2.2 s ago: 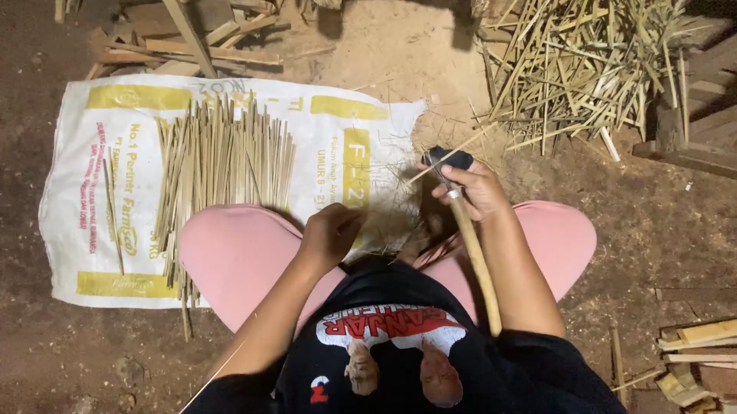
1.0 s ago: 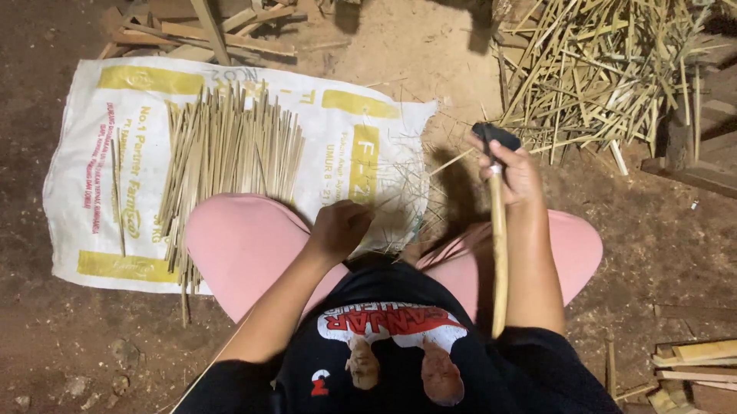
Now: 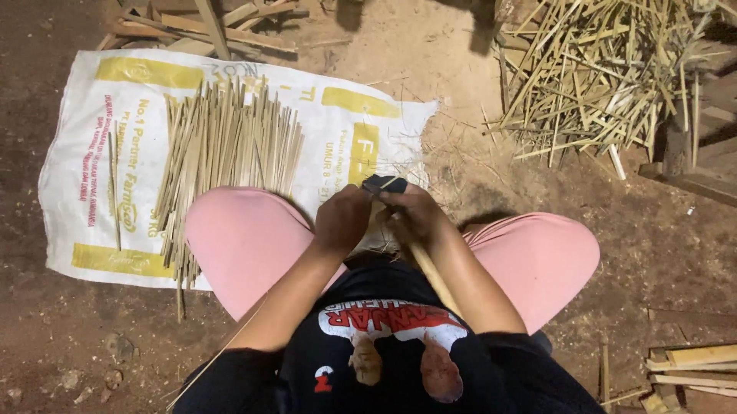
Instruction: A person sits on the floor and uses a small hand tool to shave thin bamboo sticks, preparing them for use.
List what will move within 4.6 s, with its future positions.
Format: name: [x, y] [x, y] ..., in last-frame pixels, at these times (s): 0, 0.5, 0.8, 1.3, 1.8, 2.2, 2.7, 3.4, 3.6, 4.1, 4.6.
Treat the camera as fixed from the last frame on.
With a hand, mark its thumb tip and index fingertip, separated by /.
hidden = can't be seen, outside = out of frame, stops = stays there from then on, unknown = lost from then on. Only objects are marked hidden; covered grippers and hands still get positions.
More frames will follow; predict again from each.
knife with long wooden handle: [415, 250] [474, 234] [478, 232] [384, 195] [227, 205] [219, 211] [285, 227] [368, 224] [382, 231] [409, 263] [493, 234]
thin bamboo stick: [351, 209] [379, 194] [387, 185] [266, 193] [140, 227] [120, 213] [108, 191] stops
thin bamboo stick: hidden hidden hidden hidden hidden hidden hidden hidden [184, 152] [404, 157] [409, 164]
left hand: [361, 197]/[358, 211] [348, 213]/[338, 232] [338, 217]/[337, 226] [222, 241]/[229, 231] [124, 284]/[128, 282] [113, 269]/[114, 270] [183, 227]/[169, 225] [176, 229]/[177, 236] [191, 211]/[189, 211] [344, 212]/[347, 203] [349, 217]/[353, 216]
right hand: [385, 199]/[383, 194] [455, 163]/[458, 156] [481, 160]/[480, 166] [343, 119]/[338, 114] [137, 176]/[137, 173] [134, 192]/[132, 189] [222, 201]/[223, 198] [331, 171]/[327, 169] [350, 170]/[342, 162] [356, 192]/[363, 198] [502, 138]/[503, 142]

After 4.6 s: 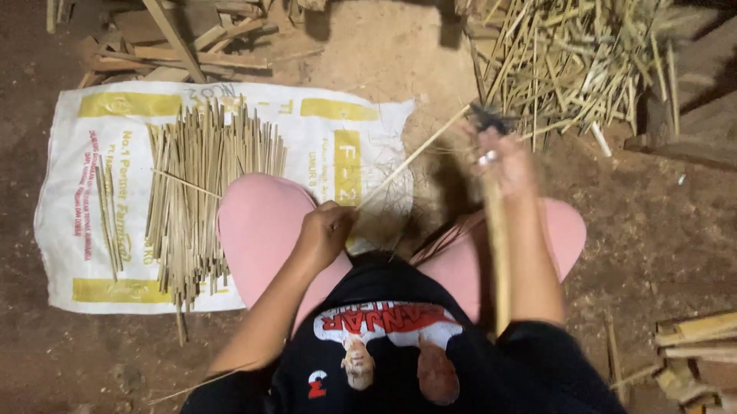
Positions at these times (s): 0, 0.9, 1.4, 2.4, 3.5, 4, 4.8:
knife with long wooden handle: [496, 221] [434, 257] [431, 266] [516, 212] [498, 232] [467, 254] [512, 228]
thin bamboo stick: [408, 161] [407, 168] [408, 173] [414, 180] [420, 189] [418, 184] [424, 187]
left hand: [355, 219]/[358, 218] [354, 222]/[359, 221] [359, 228]/[363, 228] [350, 237]/[362, 233] [365, 234]/[363, 235] [366, 226]/[362, 229] [364, 232]/[355, 237]
right hand: [494, 126]/[496, 130] [384, 201]/[384, 196] [390, 201]/[391, 211] [513, 113]/[511, 113] [475, 152]/[477, 151] [424, 181]/[426, 177] [501, 140]/[499, 149]

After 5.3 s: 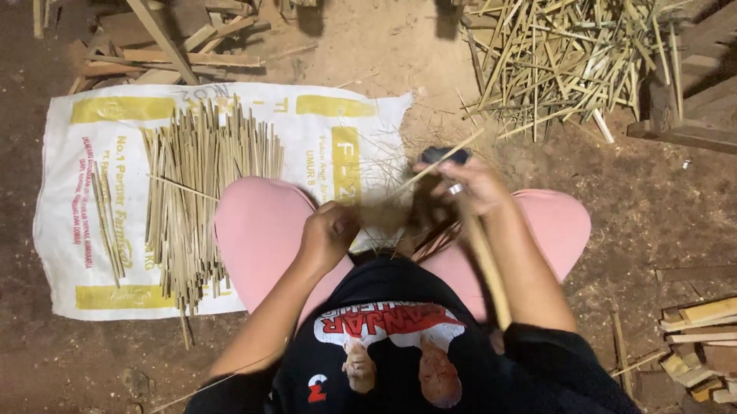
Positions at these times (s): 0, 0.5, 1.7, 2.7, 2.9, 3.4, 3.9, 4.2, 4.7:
knife with long wooden handle: [476, 236] [444, 249] [465, 235] [419, 248] [456, 231] [463, 231] [476, 229] [462, 240] [452, 245]
thin bamboo stick: [417, 177] [412, 170] [402, 176] [311, 244] [315, 241] [335, 238] [295, 221] [172, 216] [357, 187]
left hand: [359, 222]/[351, 228] [358, 203]/[354, 218] [346, 201]/[340, 217] [355, 208]/[356, 203] [353, 210]/[351, 215] [371, 208]/[364, 224] [313, 218]/[339, 217] [178, 220]/[202, 200] [342, 193]/[347, 183]
right hand: [440, 163]/[441, 166] [387, 176]/[392, 185] [431, 160]/[429, 161] [379, 200]/[383, 203] [428, 157]/[434, 162] [440, 161]/[442, 161] [466, 150]/[460, 148] [445, 181]/[439, 166] [424, 172]/[432, 174]

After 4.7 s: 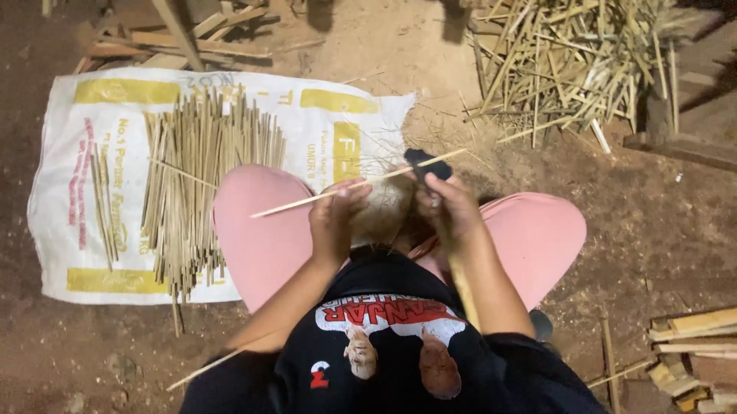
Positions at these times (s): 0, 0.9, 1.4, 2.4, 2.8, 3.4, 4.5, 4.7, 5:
knife with long wooden handle: [450, 247] [493, 214] [462, 215] [447, 235] [417, 245] [423, 241] [450, 233] [490, 208] [449, 237]
thin bamboo stick: [359, 184] [411, 170] [385, 180] [390, 170] [392, 172] [390, 172] [392, 180] [397, 181] [391, 186]
left hand: [344, 189]/[349, 180] [360, 214]/[366, 212] [348, 215]/[352, 224] [354, 206]/[362, 199] [360, 206]/[370, 203] [354, 209]/[363, 209] [353, 218]/[365, 216] [353, 222]/[366, 225] [358, 222]/[366, 220]
right hand: [427, 173]/[434, 176] [474, 116]/[477, 125] [428, 133]/[429, 138] [402, 163]/[408, 172] [381, 194]/[382, 194] [379, 194]/[383, 200] [410, 167]/[422, 173] [476, 120]/[480, 130] [407, 169]/[412, 172]

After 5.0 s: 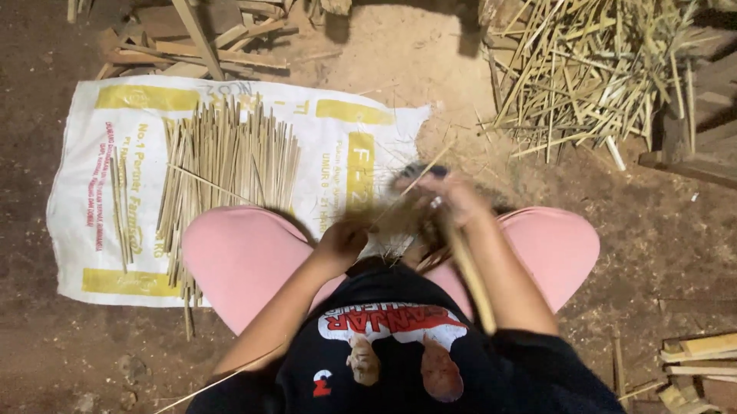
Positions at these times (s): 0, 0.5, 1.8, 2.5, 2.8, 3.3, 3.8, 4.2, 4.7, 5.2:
knife with long wooden handle: [457, 246] [463, 245] [443, 255] [459, 247] [438, 252] [429, 251] [474, 238] [458, 238] [460, 249] [430, 265]
thin bamboo stick: [400, 193] [397, 197] [341, 230] [346, 222] [345, 223] [340, 221] [392, 161] [420, 169] [437, 158] [414, 173]
left hand: [366, 229]/[374, 227] [360, 238]/[368, 249] [385, 204]/[373, 213] [385, 199]/[380, 207] [388, 196]/[379, 203] [379, 191]/[375, 205] [369, 160]/[372, 157] [386, 199]/[385, 189] [370, 216]/[379, 217] [368, 212]/[379, 214]
right hand: [416, 177]/[421, 180] [422, 172]/[444, 186] [407, 185]/[411, 180] [434, 177]/[439, 172] [403, 196]/[409, 190] [396, 214]/[403, 212] [471, 172]/[474, 175] [444, 171]/[441, 163] [424, 176]/[430, 180] [386, 213]/[390, 229]

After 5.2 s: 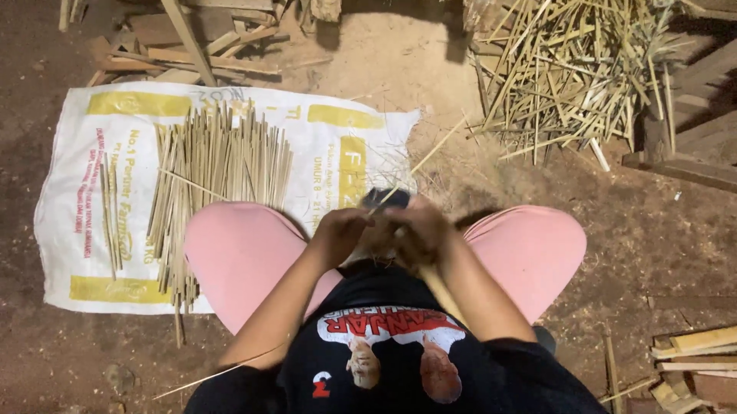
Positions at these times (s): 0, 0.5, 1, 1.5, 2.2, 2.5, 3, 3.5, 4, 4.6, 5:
knife with long wooden handle: [424, 267] [448, 258] [500, 225] [503, 228] [510, 218] [428, 253] [407, 252] [451, 240] [430, 253] [411, 252] [437, 246]
thin bamboo stick: [409, 175] [414, 173] [414, 182] [418, 189] [406, 176] [385, 191] [377, 194] [367, 205] [344, 227] [338, 224] [334, 229]
left hand: [363, 214]/[374, 215] [364, 223]/[370, 221] [355, 228]/[357, 235] [353, 232]/[355, 240] [345, 225]/[342, 231] [355, 212]/[352, 224] [360, 205]/[355, 221] [354, 215]/[348, 223] [363, 212]/[360, 227] [360, 208]/[351, 222] [357, 214]/[347, 226]
right hand: [380, 214]/[384, 230] [411, 192]/[426, 192] [501, 137]/[498, 144] [497, 145]/[497, 148] [501, 127]/[515, 138] [385, 206]/[391, 209] [374, 210]/[374, 206] [424, 172]/[426, 168] [386, 183]/[397, 182] [383, 211]/[383, 206] [412, 185]/[415, 185]

